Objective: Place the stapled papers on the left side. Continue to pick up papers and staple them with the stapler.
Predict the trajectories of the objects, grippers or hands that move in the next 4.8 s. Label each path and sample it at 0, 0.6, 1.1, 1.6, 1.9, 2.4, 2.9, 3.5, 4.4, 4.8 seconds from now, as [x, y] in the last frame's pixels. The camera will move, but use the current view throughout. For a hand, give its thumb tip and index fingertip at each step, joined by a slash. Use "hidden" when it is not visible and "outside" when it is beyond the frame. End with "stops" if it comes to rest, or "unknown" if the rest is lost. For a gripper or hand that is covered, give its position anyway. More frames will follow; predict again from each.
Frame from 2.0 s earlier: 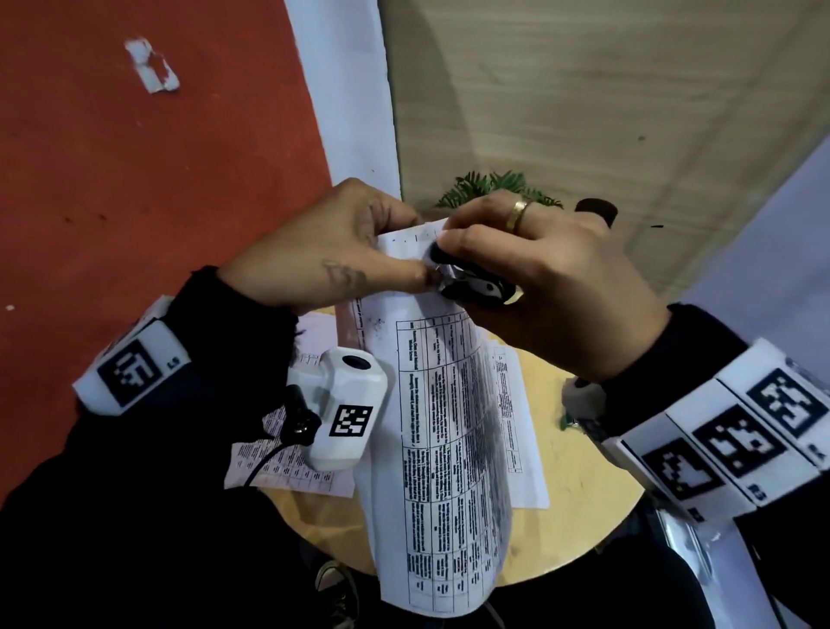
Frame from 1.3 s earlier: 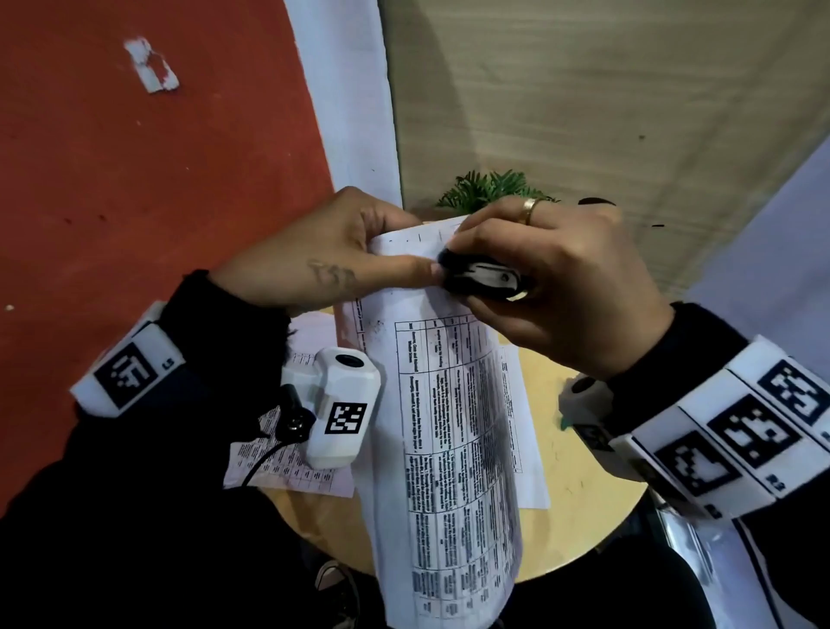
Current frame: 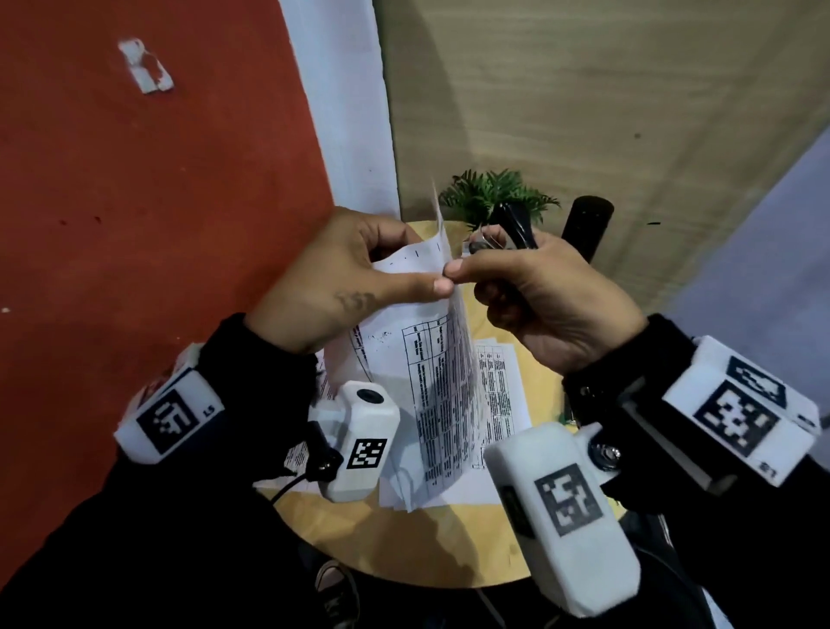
small black stapler: [503, 231] [473, 272] [523, 283] [437, 281] [386, 338] [450, 403] [469, 423] [490, 413] [578, 304] [604, 285]
set of printed sheets: [421, 363] [456, 413] [426, 301] [305, 323] [299, 369] [289, 473] stops
set of printed sheets: [493, 415] [493, 415] [493, 415] [493, 415] [493, 415] [493, 415] [493, 415] [465, 353] [492, 310] [482, 319]
left hand: [459, 287]/[455, 269] [462, 256]/[449, 275] [390, 228]/[360, 258] [272, 220]/[282, 206] [300, 308]/[290, 284] [334, 408]/[329, 384] [435, 402]/[395, 379] [421, 399]/[414, 398] [414, 331]/[401, 326] [437, 262]/[405, 207]
right hand: [446, 270]/[484, 241] [463, 276]/[453, 208] [518, 299]/[518, 276] [398, 305]/[423, 285] [354, 354]/[368, 350] [441, 405]/[456, 392] [468, 430]/[481, 400] [484, 417]/[501, 406] [539, 313]/[558, 299] [553, 295]/[576, 276]

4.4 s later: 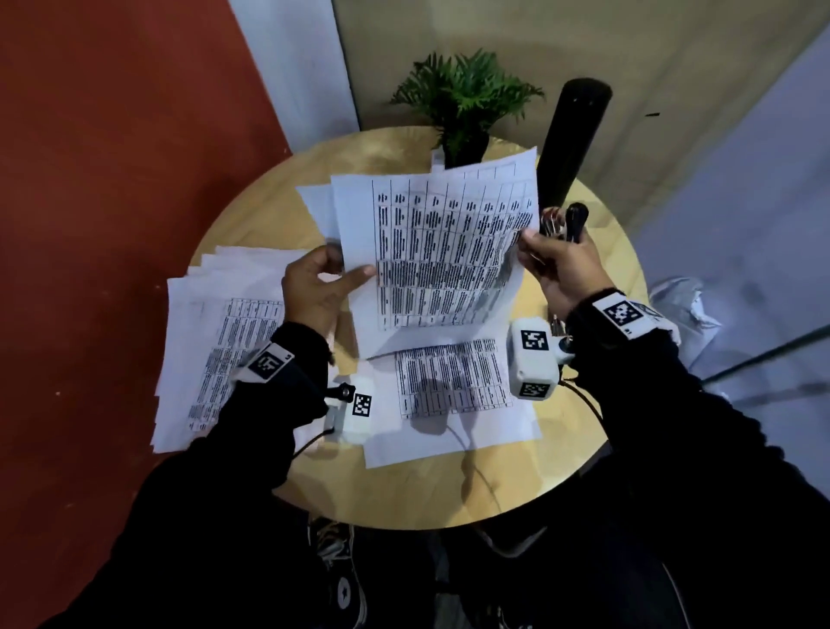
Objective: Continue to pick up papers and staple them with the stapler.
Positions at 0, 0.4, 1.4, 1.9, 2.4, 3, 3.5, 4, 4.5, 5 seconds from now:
small black stapler: [567, 223] [603, 198] outside [454, 142] [403, 172] [383, 184] [426, 213] hidden [507, 151] [442, 139]
left hand: [373, 270]/[357, 265] [378, 179]/[327, 97] [333, 94]/[330, 84] [348, 130]/[352, 100] [330, 146]/[357, 116] [351, 202]/[345, 132] [331, 243]/[371, 91] [336, 109]/outside outside/[241, 86] [261, 120]/[247, 106]
right hand: [520, 236]/[543, 218] [539, 215]/[568, 187] unknown

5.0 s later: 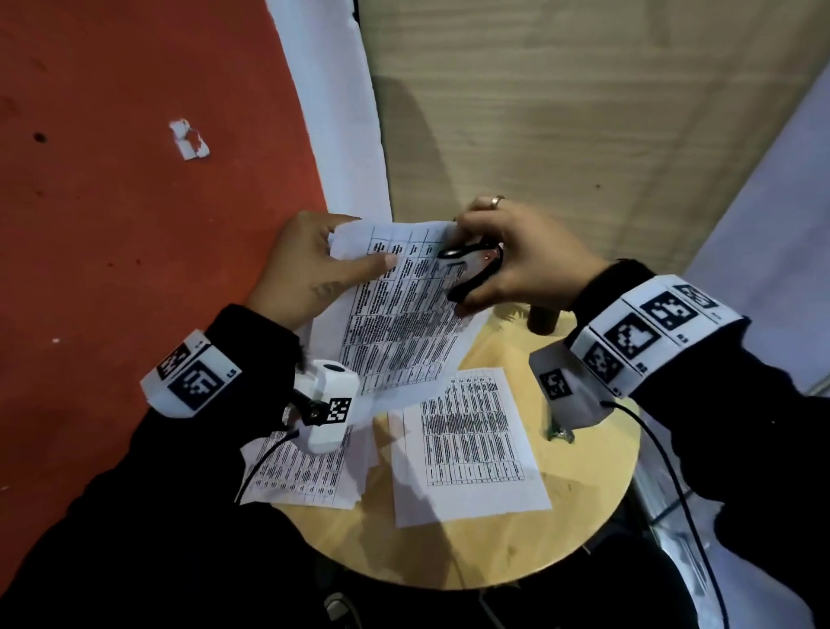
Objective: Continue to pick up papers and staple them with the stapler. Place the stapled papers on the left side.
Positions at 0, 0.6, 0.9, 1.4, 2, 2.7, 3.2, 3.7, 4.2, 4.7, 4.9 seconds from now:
small black stapler: [475, 267] [488, 258] [452, 273] [450, 275] [449, 284] [486, 272] [528, 309] [445, 330] [397, 339] [461, 471] [457, 470]
set of printed sheets: [405, 315] [424, 360] [436, 374] [425, 397] [408, 418] [455, 387] [397, 338] [367, 341] [331, 325] [325, 386] [340, 381]
left hand: [403, 257]/[394, 252] [439, 272]/[425, 256] [439, 263]/[409, 265] [441, 273]/[426, 269] [438, 301]/[437, 279] [446, 281]/[436, 277] [398, 259]/[382, 273] [342, 270]/[351, 269] [296, 359]/[299, 348] [283, 411]/[241, 385] [308, 402]/[277, 369]
right hand: [450, 314]/[440, 257] [460, 290]/[458, 234] [445, 293]/[431, 239] [443, 291]/[427, 242] [445, 293]/[442, 271] [445, 291]/[453, 246] [497, 320]/[517, 307] [443, 361]/[427, 328] [379, 348]/[385, 338] [452, 489]/[458, 465] [450, 485]/[458, 457]

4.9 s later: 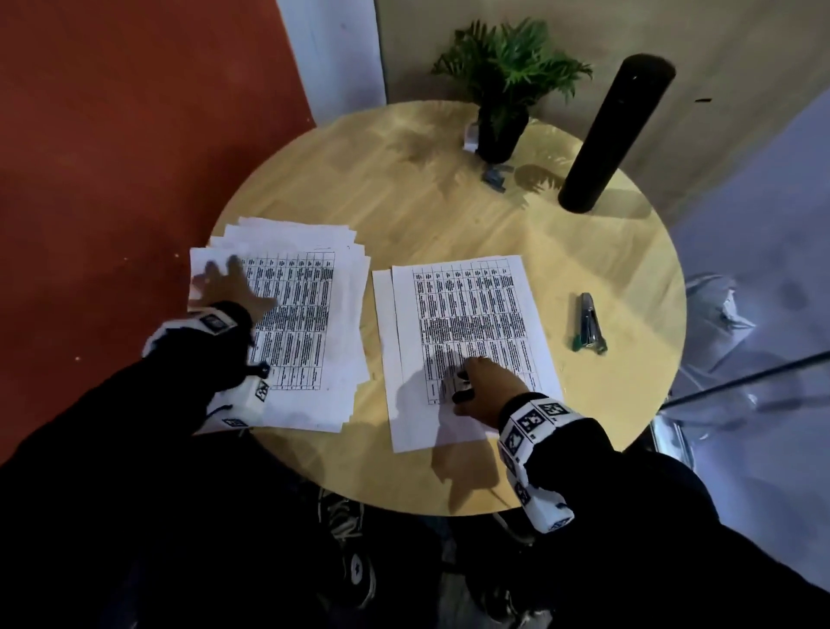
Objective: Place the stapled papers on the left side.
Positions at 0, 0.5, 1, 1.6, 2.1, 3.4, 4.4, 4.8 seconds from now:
small black stapler: [462, 385] [462, 385] [485, 374] [582, 242] [617, 213] [783, 183] [491, 140] [496, 135]
set of printed sheets: [467, 344] [469, 338] [469, 308] [479, 247] [486, 231] [504, 264] [458, 295] [443, 288]
left hand: [275, 304]/[229, 261] [421, 317]/[382, 316] [421, 304]/[401, 294] [399, 260]/[395, 236] [391, 244]/[387, 217] [436, 48]/[406, 40] [456, 107]/[460, 62] [464, 112]/[461, 44]
right hand: [453, 404]/[462, 368] [452, 400]/[461, 365] [465, 387]/[485, 369] [563, 261]/[574, 247] [623, 243]/[591, 207] outside/[727, 157] [478, 179]/[456, 20] [482, 159]/[457, 14]

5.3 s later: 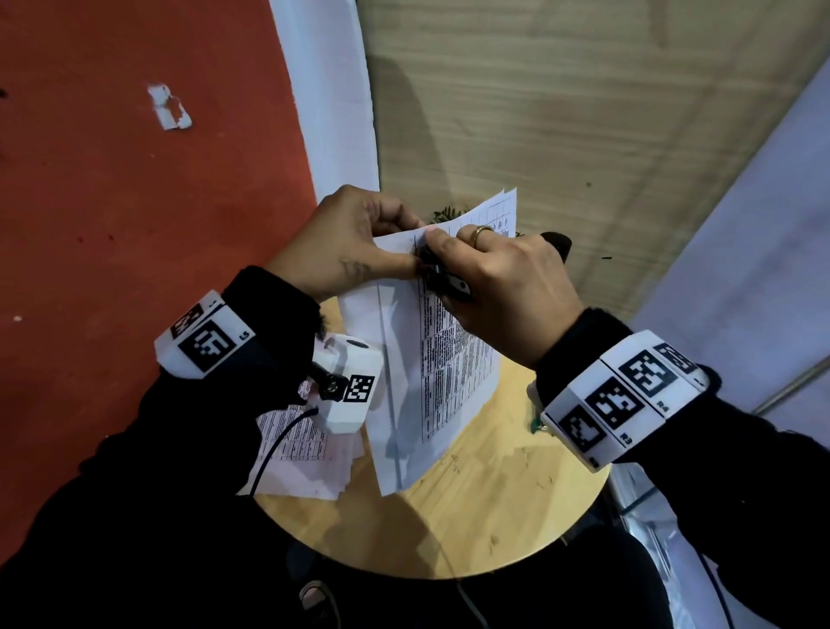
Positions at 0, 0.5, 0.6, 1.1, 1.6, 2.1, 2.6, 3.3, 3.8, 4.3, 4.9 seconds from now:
small black stapler: [444, 274] [454, 277] [464, 268] [478, 262] [489, 269] [454, 290] [460, 286] [453, 265] [453, 264] [450, 269] [459, 271]
set of printed sheets: [431, 348] [433, 351] [434, 344] [458, 346] [411, 325] [407, 341] [428, 323] [429, 370] [434, 371] [426, 376] [431, 358]
left hand: [439, 263]/[431, 247] [432, 276]/[434, 248] [433, 270]/[434, 246] [443, 257]/[445, 226] [416, 250]/[410, 247] [424, 263]/[421, 249] [430, 257]/[422, 243] [450, 253]/[434, 266] [443, 259]/[443, 259] [448, 256]/[437, 262] [434, 269]/[437, 259]
right hand: [439, 282]/[433, 240] [436, 280]/[432, 253] [438, 280]/[432, 240] [445, 274]/[447, 227] [477, 275]/[489, 270] [439, 316]/[424, 272] [434, 328]/[434, 279] [448, 284]/[436, 241] [449, 281]/[437, 242] [450, 290]/[440, 255] [446, 280]/[445, 258]

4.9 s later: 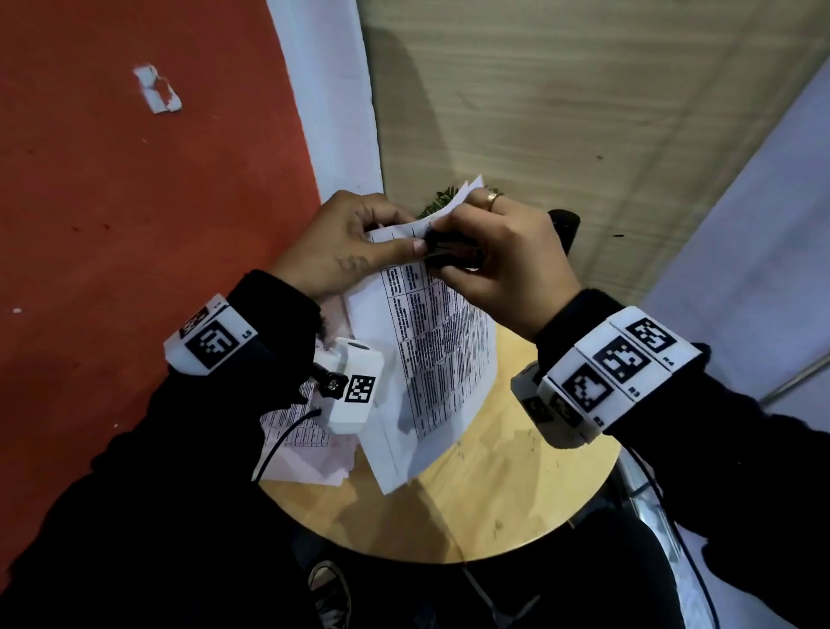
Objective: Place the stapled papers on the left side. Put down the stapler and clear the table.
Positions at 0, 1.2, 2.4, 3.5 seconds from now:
small black stapler: [454, 252] [498, 283] [502, 356] [403, 364]
set of printed sheets: [425, 344] [423, 281] [294, 331] [295, 381]
left hand: [427, 250]/[429, 238] [391, 218]/[381, 217] [247, 306]/[242, 309] [329, 440]/[327, 389]
right hand: [440, 261]/[439, 237] [474, 303]/[479, 270] [486, 334]/[489, 356] [392, 376]/[407, 362]

